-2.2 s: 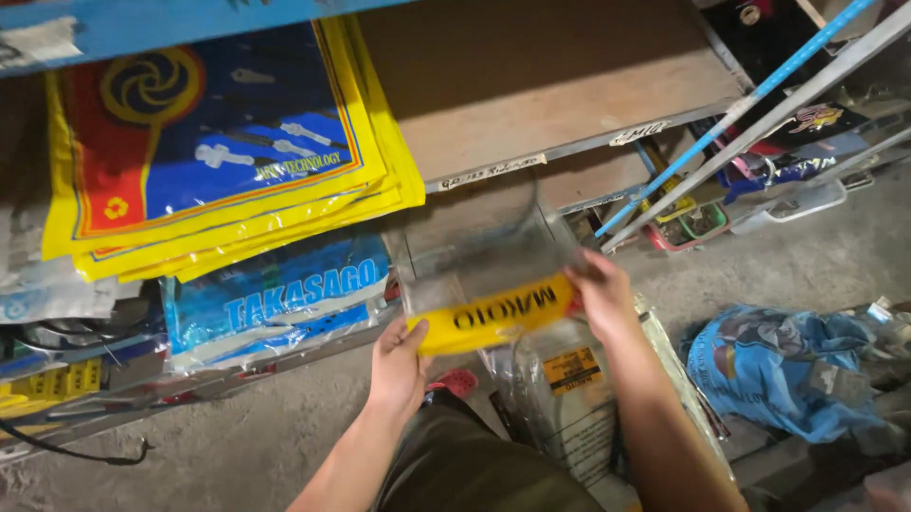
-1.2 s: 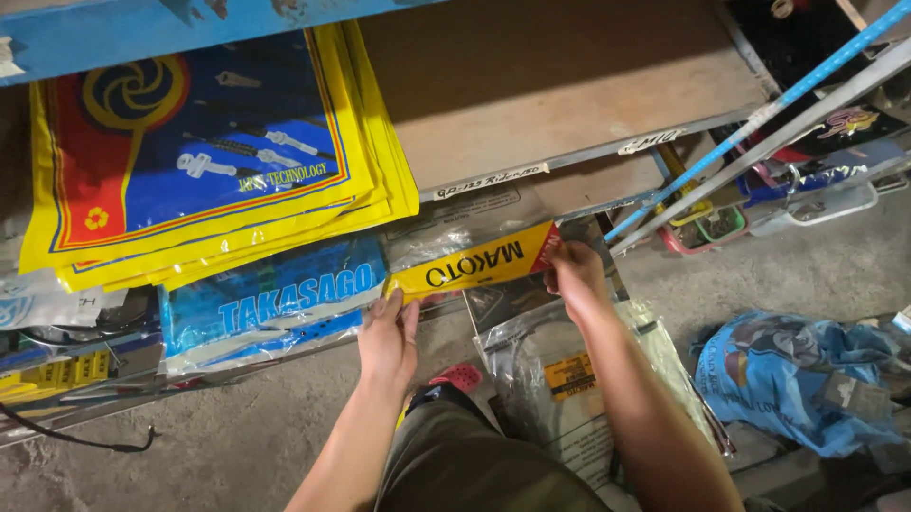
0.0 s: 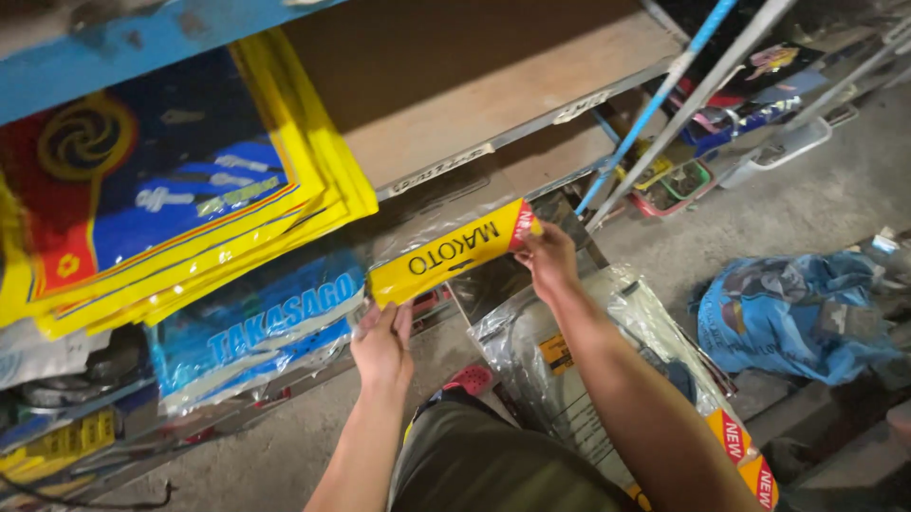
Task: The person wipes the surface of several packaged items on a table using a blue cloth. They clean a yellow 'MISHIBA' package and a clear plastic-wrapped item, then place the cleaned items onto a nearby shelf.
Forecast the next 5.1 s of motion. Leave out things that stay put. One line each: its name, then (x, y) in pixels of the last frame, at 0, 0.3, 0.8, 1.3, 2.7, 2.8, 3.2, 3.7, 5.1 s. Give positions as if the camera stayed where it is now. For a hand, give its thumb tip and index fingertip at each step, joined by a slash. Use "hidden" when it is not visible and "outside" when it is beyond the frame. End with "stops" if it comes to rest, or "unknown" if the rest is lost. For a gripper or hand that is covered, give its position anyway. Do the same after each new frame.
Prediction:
clear MAKOTO package with yellow header: (444, 232) (442, 228) (452, 232) (494, 221) stops
clear MAKOTO cable package with orange header: (591, 391) (591, 391) (591, 391) (591, 391) (632, 420) (637, 420) (646, 422) (638, 417) (660, 430)
dark blue cloth: (675, 378) (675, 378) (675, 378) (715, 399) (679, 359) (703, 377) (670, 433) (736, 421) (773, 459)
left hand: (389, 303)/(385, 297) (392, 302)/(388, 296) (412, 306)/(408, 302) (654, 389)/(650, 366) (570, 324)/(565, 318) (578, 323)/(576, 319) (627, 387)/(644, 345) (614, 394)/(610, 346) (591, 374)/(586, 367)
right hand: (526, 229)/(530, 222) (525, 226)/(529, 220) (533, 231)/(535, 229) (705, 401)/(715, 388) (639, 365)/(648, 337) (662, 388)/(675, 354) (635, 443)/(639, 424) (694, 434)/(724, 412) (755, 450)/(786, 454)

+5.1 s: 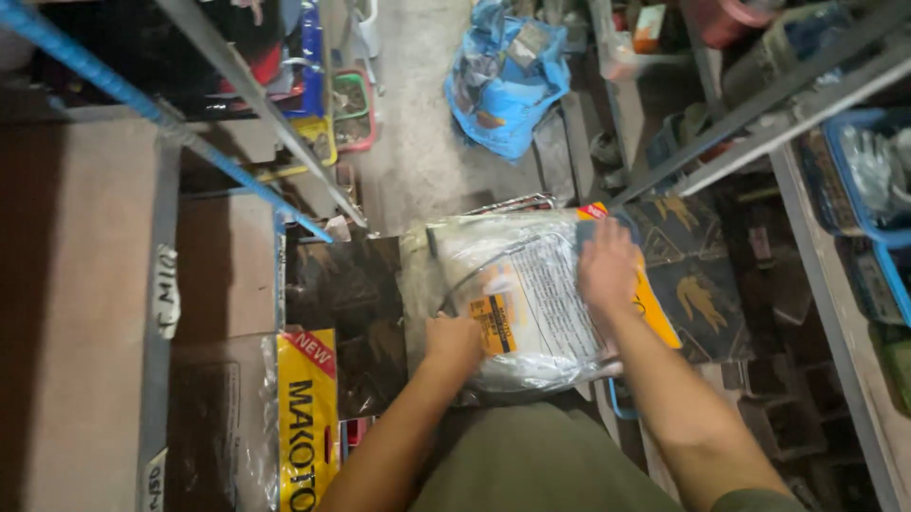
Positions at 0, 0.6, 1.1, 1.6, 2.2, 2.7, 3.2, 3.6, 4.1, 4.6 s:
clear MAKOTO cable package with orange header: (544, 302) (532, 309) (523, 310) (525, 326) (515, 317) (508, 297) (510, 294) (528, 287) (523, 289) (501, 308)
dark blue cloth: (601, 245) (562, 305) (515, 343) (574, 242) (544, 294) (409, 276) (569, 233) (508, 290) (505, 325) (582, 297)
left hand: (473, 346)/(466, 344) (466, 339)/(460, 343) (475, 350)/(432, 331) (435, 402)/(424, 400) (408, 357)/(379, 350) (397, 336)/(396, 331) (463, 304)/(460, 274) (477, 277)/(472, 267) (474, 285)/(458, 268) (499, 342)/(468, 304)
right hand: (588, 245)/(599, 221) (546, 330)/(542, 300) (514, 385)/(496, 365) (561, 262)/(558, 234) (539, 318)/(530, 292) (401, 309)/(386, 286) (555, 244)/(564, 216) (494, 310)/(505, 278) (504, 356)/(495, 326) (575, 314)/(575, 286)

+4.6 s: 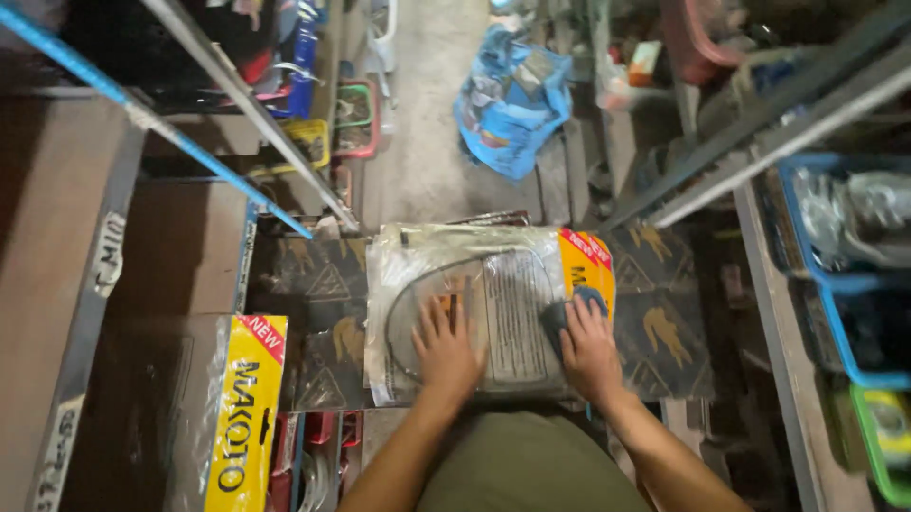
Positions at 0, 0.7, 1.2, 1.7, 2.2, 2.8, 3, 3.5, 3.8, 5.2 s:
clear MAKOTO cable package with orange header: (491, 316) (495, 325) (493, 320) (503, 309) (495, 311) (493, 326) (498, 325) (492, 303) (483, 307) (491, 290)
dark blue cloth: (572, 316) (516, 253) (546, 272) (515, 353) (558, 282) (473, 324) (513, 340) (517, 340) (494, 274) (446, 287)
left hand: (483, 348)/(459, 307) (494, 358)/(466, 318) (487, 348)/(468, 304) (487, 335)/(482, 288) (478, 336)/(456, 297) (473, 372)/(412, 324) (473, 373)/(416, 326) (478, 370)/(428, 346) (479, 375)/(426, 345) (440, 300)/(418, 280)
right hand: (564, 332)/(567, 304) (506, 274)/(501, 247) (528, 289)/(530, 261) (498, 378)/(497, 347) (542, 296)/(550, 268) (469, 362)/(453, 337) (514, 363)/(498, 343) (517, 365)/(501, 340) (488, 307)/(478, 276) (431, 341)/(423, 307)

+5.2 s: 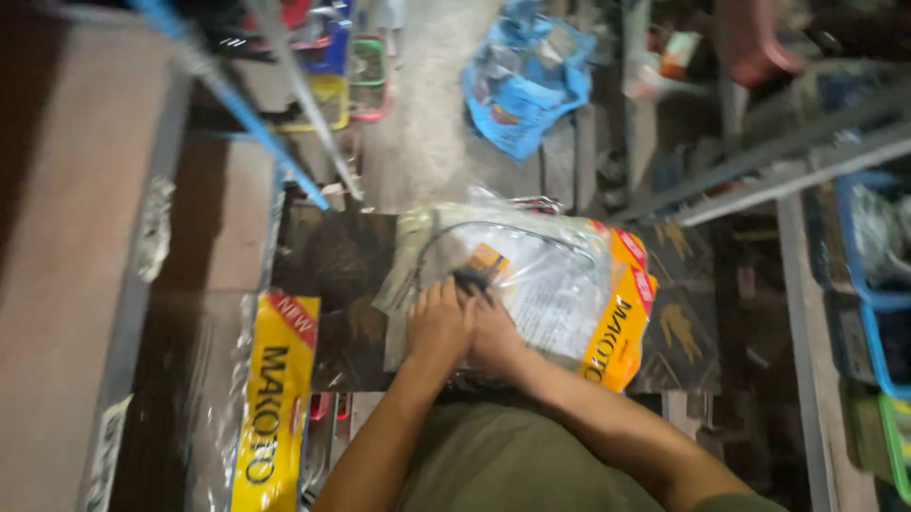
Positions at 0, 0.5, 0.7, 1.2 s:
clear MAKOTO cable package with orange header: (524, 293) (528, 300) (522, 314) (525, 319)
dark blue cloth: (474, 287) (573, 364) (612, 325) (554, 315)
left hand: (474, 304)/(449, 281) (525, 332)/(492, 288) (519, 338)/(489, 295) (514, 343)/(468, 310)
right hand: (459, 343)/(450, 308) (551, 398)/(556, 361) (591, 344)/(605, 312) (537, 342)/(538, 314)

